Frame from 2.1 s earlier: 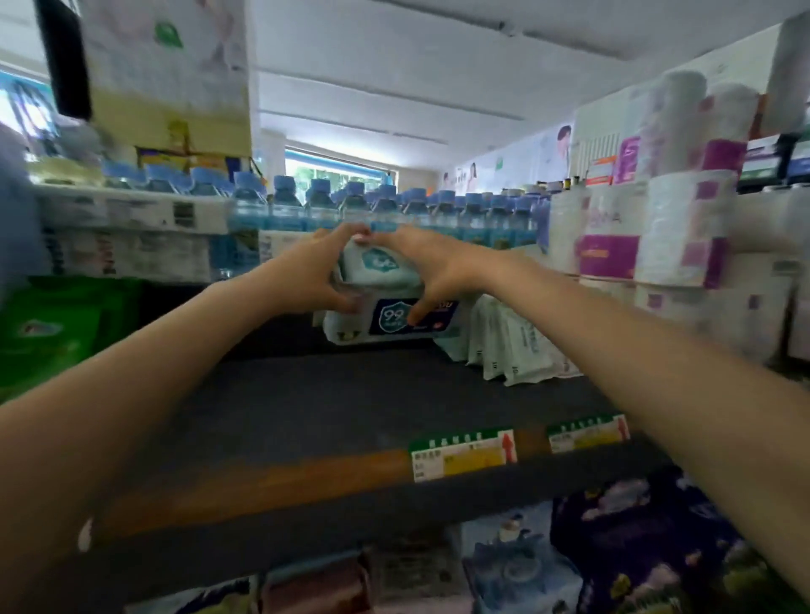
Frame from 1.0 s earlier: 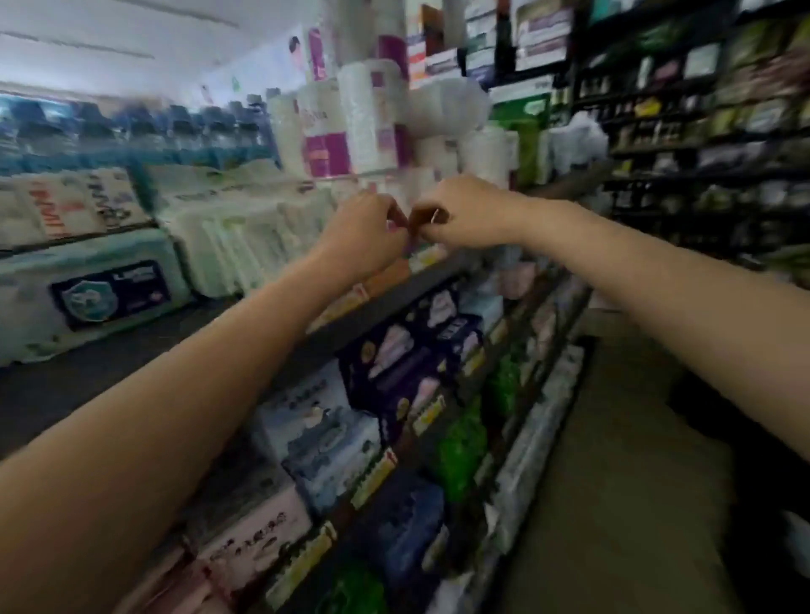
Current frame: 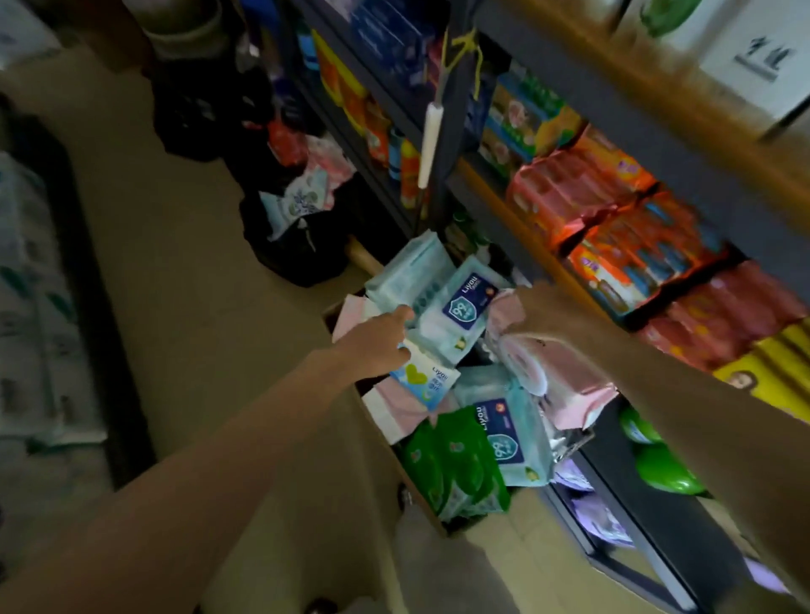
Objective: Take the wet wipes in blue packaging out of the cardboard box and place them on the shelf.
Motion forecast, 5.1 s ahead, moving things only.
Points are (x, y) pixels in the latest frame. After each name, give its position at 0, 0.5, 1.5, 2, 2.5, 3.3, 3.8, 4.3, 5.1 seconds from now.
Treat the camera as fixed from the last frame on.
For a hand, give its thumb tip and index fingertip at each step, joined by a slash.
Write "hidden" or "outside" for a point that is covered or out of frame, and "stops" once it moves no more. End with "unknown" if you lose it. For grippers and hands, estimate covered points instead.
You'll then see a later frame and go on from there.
pink wet wipes pack: (551, 367) (558, 343) (552, 376) (336, 278) hidden hidden hidden hidden hidden
left hand: (406, 348)/(410, 315) (436, 341)/(446, 311) (465, 343)/(470, 310) (330, 320)/(330, 256) unknown
right hand: (504, 334)/(517, 301) (487, 365)/(497, 303) (517, 348)/(500, 308) (276, 227)/(259, 161) unknown

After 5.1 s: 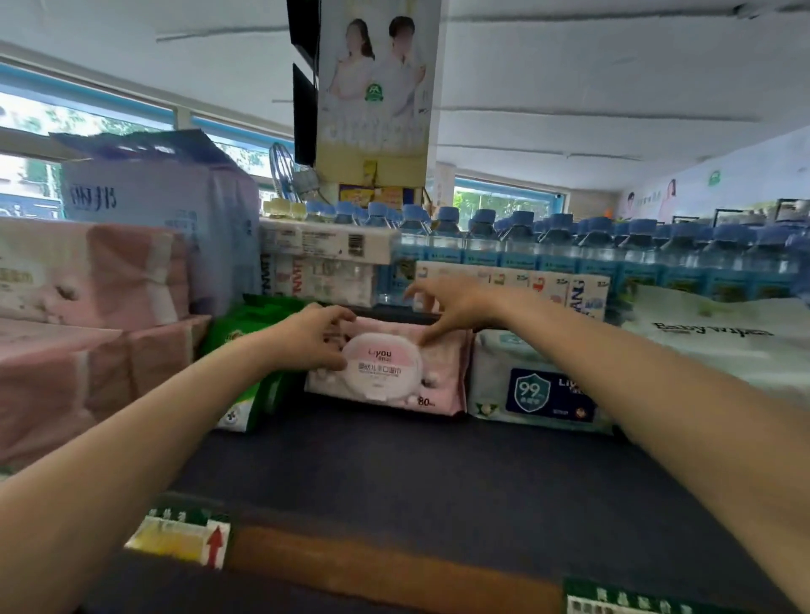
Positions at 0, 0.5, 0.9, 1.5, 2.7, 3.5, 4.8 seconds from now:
left hand: (346, 359)/(354, 313) (442, 336)/(445, 325) unknown
right hand: (409, 344)/(397, 299) (483, 326)/(479, 311) unknown

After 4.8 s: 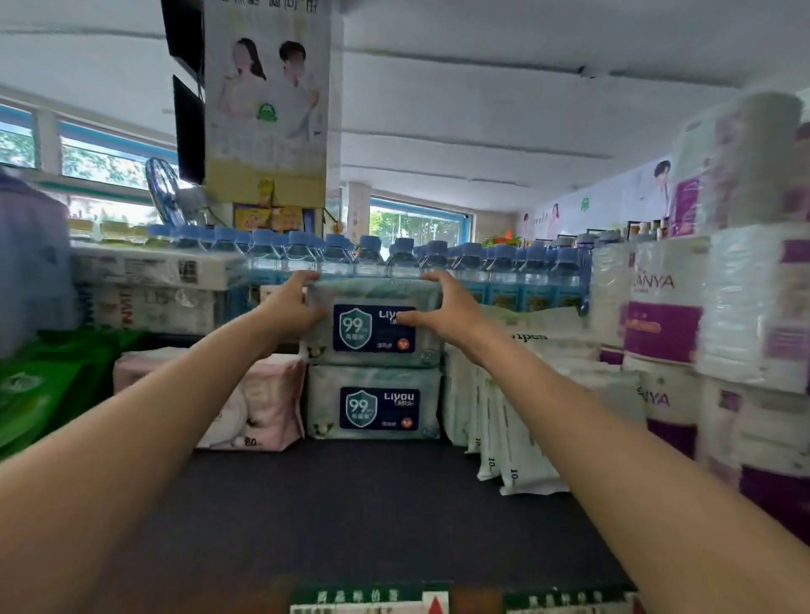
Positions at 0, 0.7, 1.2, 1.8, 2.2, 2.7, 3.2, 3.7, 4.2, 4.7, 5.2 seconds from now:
blue wet wipes pack: hidden hidden hidden hidden hidden hidden hidden hidden (232, 465) (361, 429) (330, 450)
left hand: (328, 309)/(321, 278) (316, 308)/(307, 259) outside/(801, 428) unknown
right hand: (395, 313)/(419, 275) (396, 308)/(417, 268) (774, 541)/(772, 440) unknown

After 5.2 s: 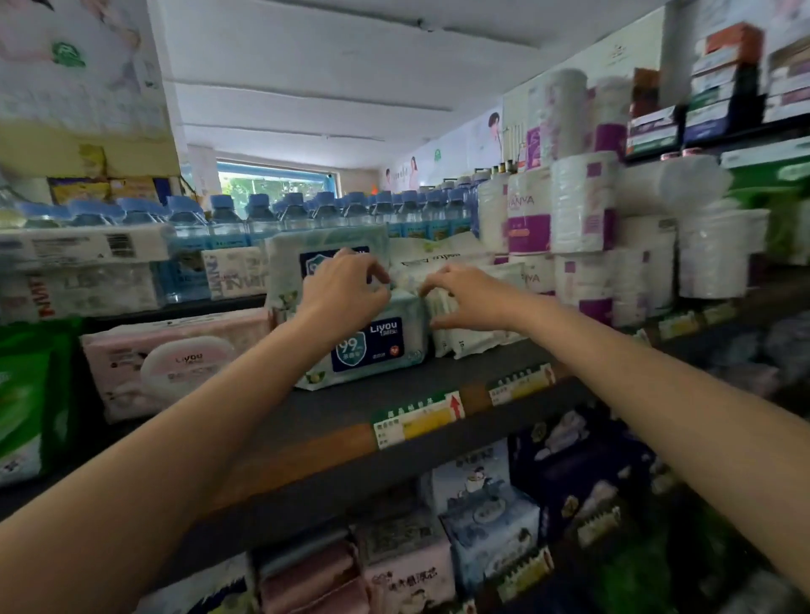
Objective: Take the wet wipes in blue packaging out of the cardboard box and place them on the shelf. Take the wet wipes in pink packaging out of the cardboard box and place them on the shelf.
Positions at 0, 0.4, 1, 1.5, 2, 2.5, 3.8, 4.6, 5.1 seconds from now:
blue wet wipes pack: hidden hidden hidden hidden hidden hidden (336, 234) (337, 253) (357, 259)
left hand: (387, 286)/(388, 277) outside unknown
right hand: (426, 323)/(415, 292) outside unknown

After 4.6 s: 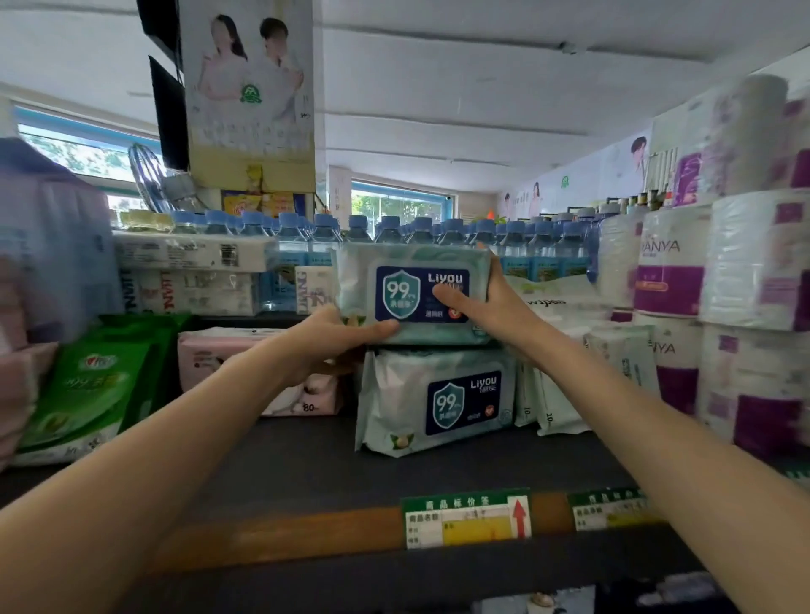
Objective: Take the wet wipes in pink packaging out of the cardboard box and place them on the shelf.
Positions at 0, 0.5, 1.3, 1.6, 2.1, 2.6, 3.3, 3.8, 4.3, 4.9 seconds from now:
blue wet wipes pack: (437, 400) (436, 402) (403, 402) stops
blue wet wipes pack: (415, 295) (435, 304) (419, 302) (420, 305) (358, 354) stops
left hand: (404, 334)/(385, 334) (430, 372)/(379, 303) (403, 336)/(375, 328) (418, 322)/(339, 239) (571, 387)/(579, 302) unknown
right hand: (428, 289)/(467, 246) (465, 295)/(493, 242) (451, 298)/(482, 246) (454, 298)/(487, 244) (584, 350)/(614, 275) unknown

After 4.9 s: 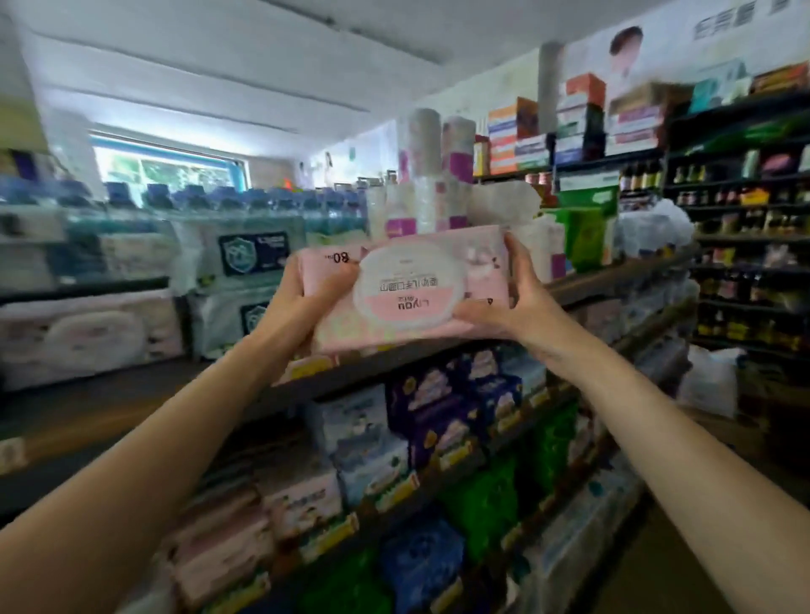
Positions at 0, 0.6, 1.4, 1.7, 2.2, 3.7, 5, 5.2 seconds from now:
pink wet wipes pack: (405, 289) (161, 158) (106, 351) stops
pink wet wipes pack: hidden hidden hidden hidden hidden hidden (143, 214) (20, 189)
left hand: (359, 270)/(338, 257) (116, 182)/(98, 187) (34, 351)/(8, 318) (121, 288)/(113, 267) (612, 529)/(611, 508) outside (140, 240)/(108, 167) (3, 210)/outside
right hand: (455, 309)/(493, 231) (126, 173)/(207, 137) (88, 348)/(44, 317) (133, 273)/(124, 274) (705, 544)/(691, 543) unknown

